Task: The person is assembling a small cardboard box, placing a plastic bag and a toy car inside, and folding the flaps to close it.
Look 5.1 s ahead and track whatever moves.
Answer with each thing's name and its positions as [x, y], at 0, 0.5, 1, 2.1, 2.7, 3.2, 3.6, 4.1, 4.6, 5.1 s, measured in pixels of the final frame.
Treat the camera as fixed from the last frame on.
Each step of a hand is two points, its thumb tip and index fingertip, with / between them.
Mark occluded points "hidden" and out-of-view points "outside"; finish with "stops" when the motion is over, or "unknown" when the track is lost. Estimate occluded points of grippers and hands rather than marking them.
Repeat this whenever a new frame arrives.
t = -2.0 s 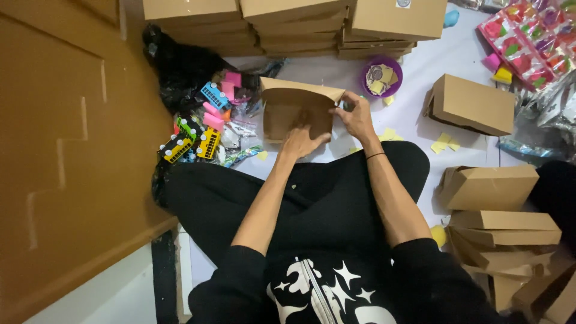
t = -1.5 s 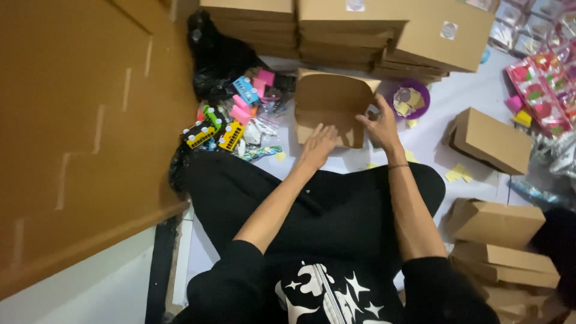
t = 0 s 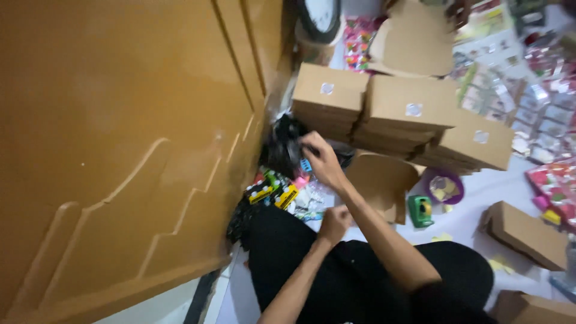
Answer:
black plastic bag: [288, 148] [412, 236] [418, 220] [403, 244] [398, 233] [392, 220] [374, 245] [374, 225] [394, 234] [445, 251]
yellow toy bus: [286, 197] [286, 197] [286, 197] [286, 197] [286, 197] [286, 197] [286, 197] [286, 190] [440, 186] [457, 212]
left hand: [349, 214]/[353, 215] [399, 241]/[403, 211] [400, 226]/[378, 206] [360, 206]/[365, 213] [362, 208]/[358, 179] [381, 224]/[384, 223] [358, 231]/[363, 228] [350, 231]/[355, 228] [372, 213]/[374, 213] [438, 217]/[438, 199]
right hand: [304, 148]/[297, 143] [440, 207]/[424, 203] [478, 221]/[472, 208] [444, 243]/[436, 279] [431, 231]/[435, 227] [426, 221]/[419, 228] [350, 204]/[340, 187] [294, 196]/[289, 184] [468, 186]/[437, 185] [473, 215]/[458, 205]

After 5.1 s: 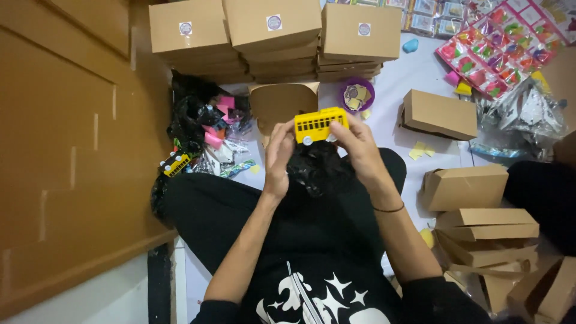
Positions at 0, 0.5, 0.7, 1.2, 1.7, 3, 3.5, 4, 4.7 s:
black plastic bag: [317, 168] [306, 166] [301, 167] [279, 129] [290, 152] [286, 133] [289, 115] [286, 123] [287, 126]
yellow toy bus: [321, 126] [302, 125] [299, 127] [300, 153] [294, 162] hidden hidden hidden hidden
left hand: [287, 140]/[300, 119] [293, 124]/[295, 120] [291, 126]/[290, 120] [285, 134]/[287, 123] [262, 133]/[272, 131] [277, 135]/[265, 118] [273, 147]/[274, 142] [277, 155]/[277, 152] [255, 116]/[254, 104]
right hand: [331, 125]/[322, 119] [301, 152]/[286, 117] [301, 145]/[293, 106] [313, 159]/[293, 136] [297, 151]/[286, 155] [285, 167]/[284, 109] [295, 125]/[297, 114] [288, 138]/[299, 124] [319, 111]/[320, 104]

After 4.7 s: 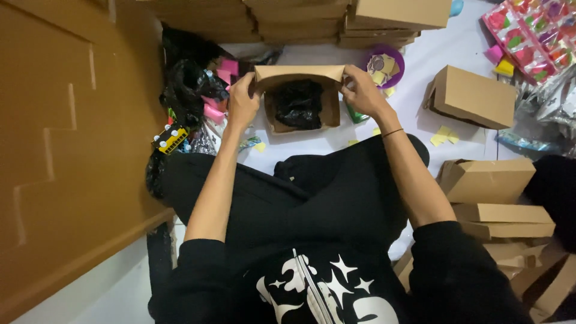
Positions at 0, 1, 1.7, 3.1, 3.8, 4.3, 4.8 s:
small brown cardboard box: [301, 99] [306, 132] [298, 102] [285, 102] [290, 103] [294, 100] [292, 97]
left hand: [261, 90]/[261, 75] [273, 144]/[271, 140] [300, 123]/[293, 114] [258, 126]/[250, 105] [274, 120]/[268, 107] [273, 120]/[273, 98] [268, 95]/[271, 82]
right hand: [337, 89]/[339, 80] [325, 152]/[325, 108] [328, 129]/[321, 91] [301, 127]/[292, 97] [292, 127]/[260, 91] [293, 124]/[274, 97] [290, 124]/[269, 95]

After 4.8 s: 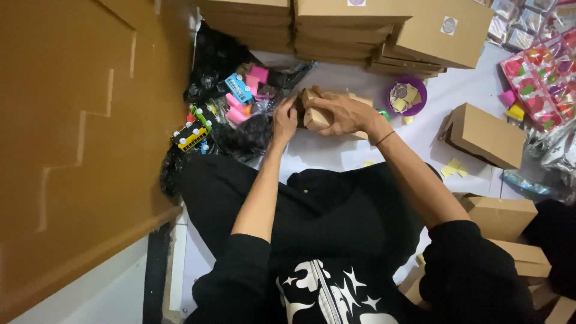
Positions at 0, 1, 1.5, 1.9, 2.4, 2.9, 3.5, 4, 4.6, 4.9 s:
small brown cardboard box: [335, 112] [337, 110] [338, 109] [341, 109] [338, 114] [335, 107] [324, 107] [328, 106] stops
left hand: [293, 106]/[298, 93] [305, 129]/[302, 120] [307, 131]/[306, 128] [302, 122]/[294, 126] [311, 125]/[311, 120] [303, 131]/[307, 110] [295, 133]/[296, 114] [319, 140]/[308, 110] [326, 126]/[339, 100] [324, 120]/[340, 102]
right hand: [318, 137]/[302, 107] [319, 134]/[298, 110] [313, 132]/[302, 112] [311, 136]/[307, 114] [357, 138]/[363, 114] [360, 121]/[359, 109] [350, 129]/[356, 108] [357, 128]/[364, 110] [357, 127]/[359, 120] [359, 125]/[367, 113]

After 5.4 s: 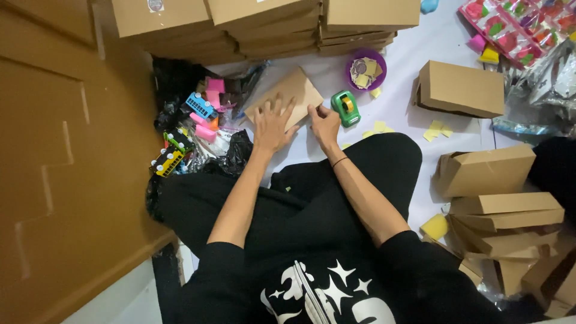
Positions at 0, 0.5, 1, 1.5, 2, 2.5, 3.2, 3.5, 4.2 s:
small brown cardboard box: [284, 103] [292, 113] [281, 129] [280, 136] [284, 143] [285, 142] [289, 162] [290, 165] [295, 165]
left hand: [300, 127]/[295, 99] [313, 143]/[275, 107] [248, 119]/[249, 109] [255, 120]/[267, 117] [252, 123]/[259, 119] [256, 117]/[261, 128] [252, 161]/[251, 151] [296, 170]/[292, 150] [295, 156]/[288, 157]
right hand: [311, 106]/[316, 105] [304, 105]/[314, 95] [287, 139]/[273, 112] [277, 148]/[265, 131] [297, 173]/[294, 130] [301, 167]/[300, 129] [303, 145]/[296, 145] [305, 148]/[296, 148] [295, 161]/[294, 157]

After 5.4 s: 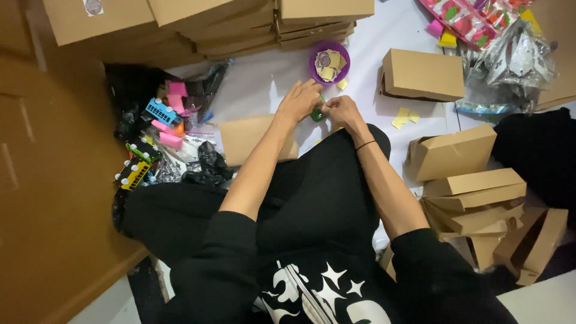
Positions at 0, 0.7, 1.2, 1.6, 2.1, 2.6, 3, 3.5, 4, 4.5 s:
small brown cardboard box: [256, 140] [256, 140] [256, 140] [256, 140] [256, 140] [266, 156] [261, 166] [263, 142] [264, 137] [260, 138]
left hand: [322, 101]/[320, 95] [319, 99]/[320, 106] [326, 108]/[324, 106] [326, 110]/[323, 107] [293, 102]/[288, 96] [265, 135]/[260, 137] [257, 141]/[261, 142] [274, 147]/[264, 123] [264, 148]/[258, 125] [260, 143]/[258, 125]
right hand: [319, 108]/[323, 106] [329, 120]/[332, 121] [329, 119]/[331, 119] [331, 115]/[332, 115] [338, 107]/[338, 109] [276, 126]/[280, 122] [281, 130]/[279, 129] [273, 133]/[270, 131] [282, 156]/[289, 124] [283, 153]/[288, 120]

